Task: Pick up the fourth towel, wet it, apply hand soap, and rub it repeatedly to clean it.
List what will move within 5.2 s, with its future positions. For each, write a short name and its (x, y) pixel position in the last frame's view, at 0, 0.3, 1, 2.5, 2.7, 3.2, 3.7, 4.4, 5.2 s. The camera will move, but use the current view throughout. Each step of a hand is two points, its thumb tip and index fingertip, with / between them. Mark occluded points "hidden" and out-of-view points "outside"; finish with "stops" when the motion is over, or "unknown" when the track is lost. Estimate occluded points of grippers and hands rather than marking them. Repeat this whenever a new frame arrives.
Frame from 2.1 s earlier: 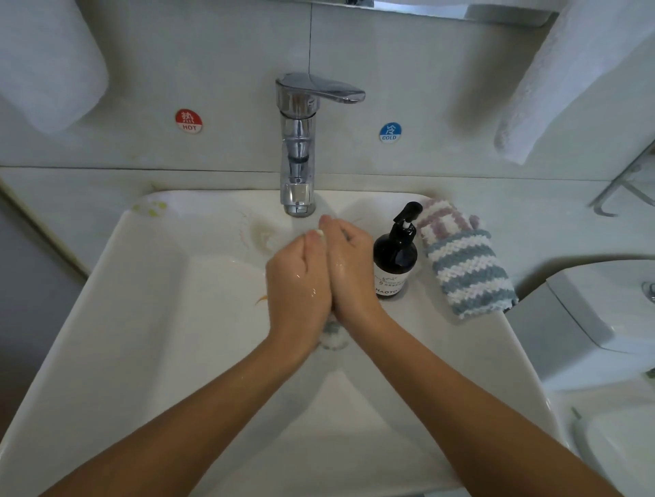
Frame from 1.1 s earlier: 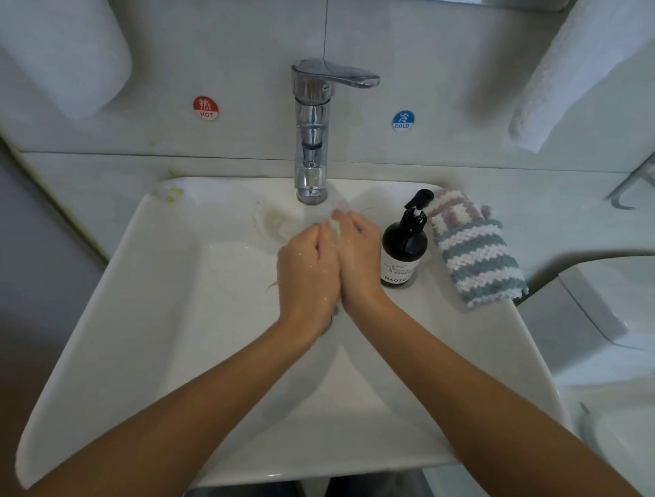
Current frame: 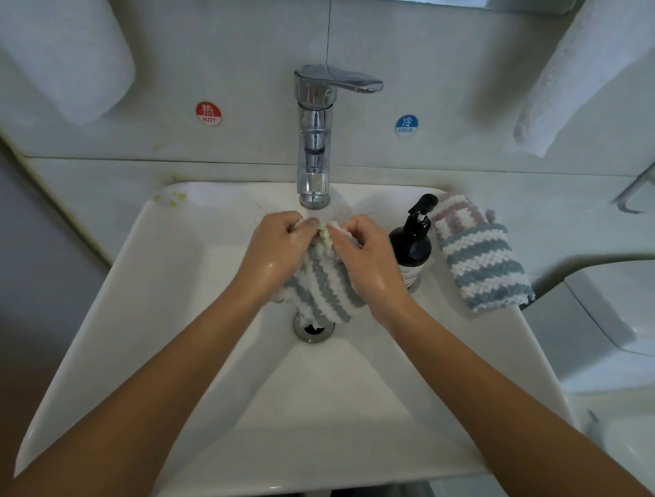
gray and white striped towel: (321, 277) (309, 262) (319, 265) (344, 246) (333, 267) (332, 269) (318, 267) (319, 249) (345, 255)
left hand: (317, 214)/(301, 238) (307, 241)/(297, 240) (315, 245)/(312, 242) (333, 227)/(339, 264) (315, 212)/(325, 248) (319, 211)/(324, 245) (323, 248)/(321, 242) (319, 258)/(311, 253) (328, 228)/(334, 265)
right hand: (326, 225)/(336, 243) (329, 255)/(328, 224) (336, 224)/(322, 222) (337, 234)/(347, 249) (331, 241)/(339, 260) (331, 234)/(333, 257) (329, 237)/(339, 223) (329, 244)/(344, 234) (330, 218)/(329, 244)

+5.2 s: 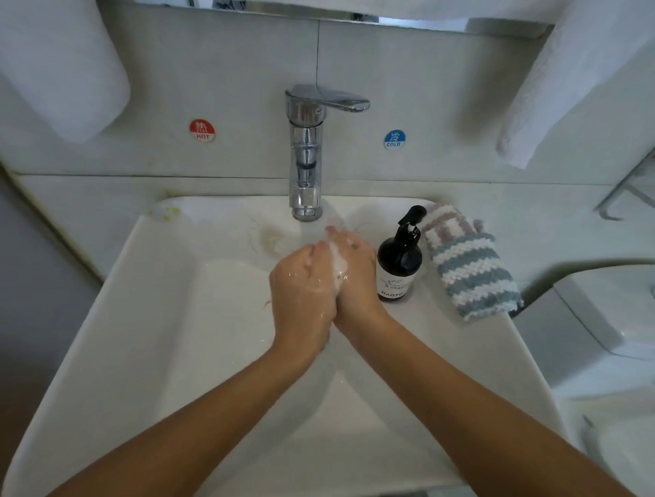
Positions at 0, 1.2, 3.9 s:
gray and white striped towel: (338, 266) (336, 258) (315, 260)
right hand: (322, 230)/(322, 255) (325, 234)/(321, 252) (309, 247)/(290, 251)

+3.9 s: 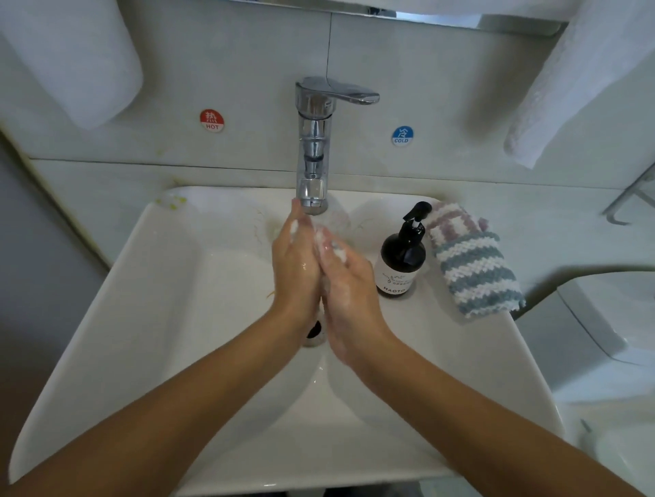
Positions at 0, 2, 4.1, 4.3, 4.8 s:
gray and white striped towel: (319, 251) (303, 236) (322, 252) (317, 251) (344, 247)
right hand: (314, 238)/(295, 241) (301, 242)/(290, 224) (334, 244)/(310, 240) (327, 244)/(309, 254) (358, 212)/(363, 242)

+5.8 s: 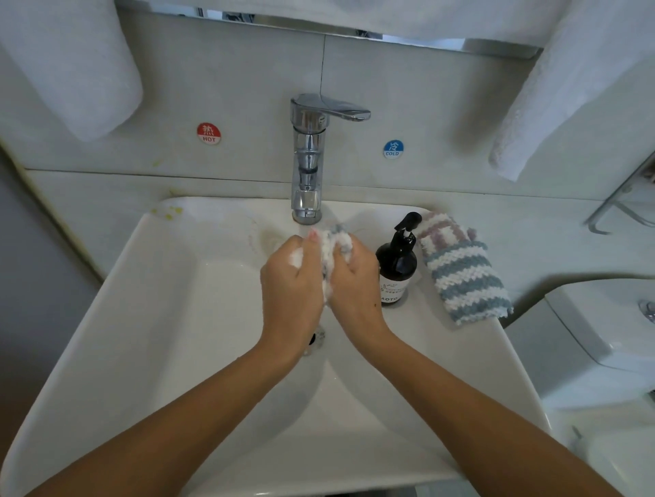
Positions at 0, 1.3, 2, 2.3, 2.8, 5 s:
gray and white striped towel: (329, 256) (332, 255) (333, 266) (337, 266) (333, 258) (312, 244)
left hand: (311, 229)/(324, 264) (302, 232)/(310, 235) (317, 236)/(329, 268) (324, 246)/(338, 274) (316, 238)/(333, 268) (311, 229)/(314, 216)
right hand: (331, 242)/(327, 263) (362, 226)/(358, 243) (327, 243)/(318, 258) (328, 247)/(327, 266) (328, 247)/(325, 268) (311, 260)/(290, 256)

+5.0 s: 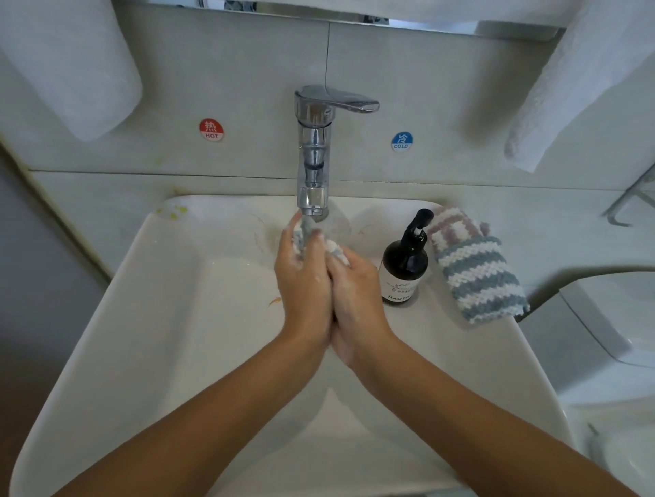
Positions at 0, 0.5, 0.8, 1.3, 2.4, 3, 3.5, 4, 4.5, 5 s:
gray and white striped towel: (319, 242) (341, 246) (301, 261) (313, 247) (322, 256) (314, 270) (348, 262) (332, 261) (340, 259) (344, 255)
left hand: (318, 227)/(320, 213) (339, 259)/(350, 231) (280, 229)/(293, 238) (293, 226)/(294, 206) (299, 221)/(307, 230) (287, 213)/(293, 250) (335, 248)/(346, 279) (315, 245)/(325, 276) (320, 242)/(337, 271) (329, 239)/(339, 268)
right hand: (318, 259)/(297, 255) (341, 246)/(328, 249) (293, 255)/(272, 260) (305, 256)/(285, 260) (321, 241)/(315, 243) (306, 241)/(294, 261) (350, 222)/(346, 248) (333, 227)/(328, 246) (339, 230)/(334, 243) (336, 240)/(327, 233)

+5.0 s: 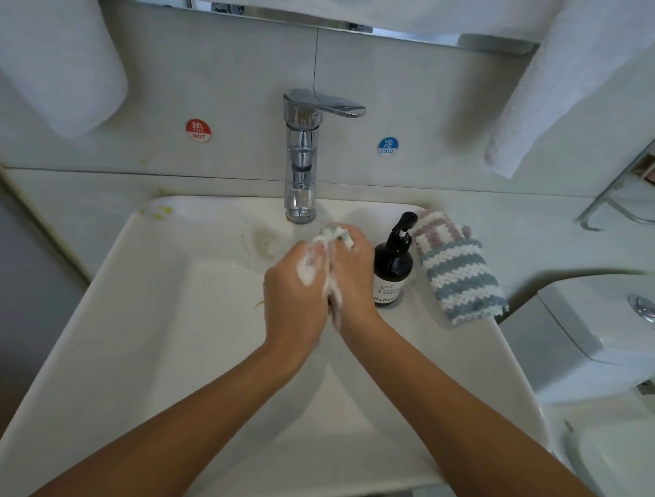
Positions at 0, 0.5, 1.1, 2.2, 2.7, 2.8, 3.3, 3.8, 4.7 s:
gray and white striped towel: (331, 256) (320, 262) (332, 256) (295, 272) (299, 271) (298, 271) (314, 265) (298, 262) (316, 265)
left hand: (316, 241)/(326, 269) (297, 240)/(296, 225) (328, 259)/(328, 239) (277, 214)/(272, 256) (283, 218)/(272, 243) (289, 225)/(275, 250) (307, 266)/(297, 250) (283, 224)/(268, 245) (303, 242)/(310, 276)
right hand: (323, 242)/(314, 235) (327, 227)/(321, 245) (345, 219)/(337, 240) (300, 238)/(293, 258) (285, 273)/(293, 264) (292, 258)/(296, 265) (319, 255)/(327, 249) (287, 254)/(306, 225) (325, 228)/(317, 243)

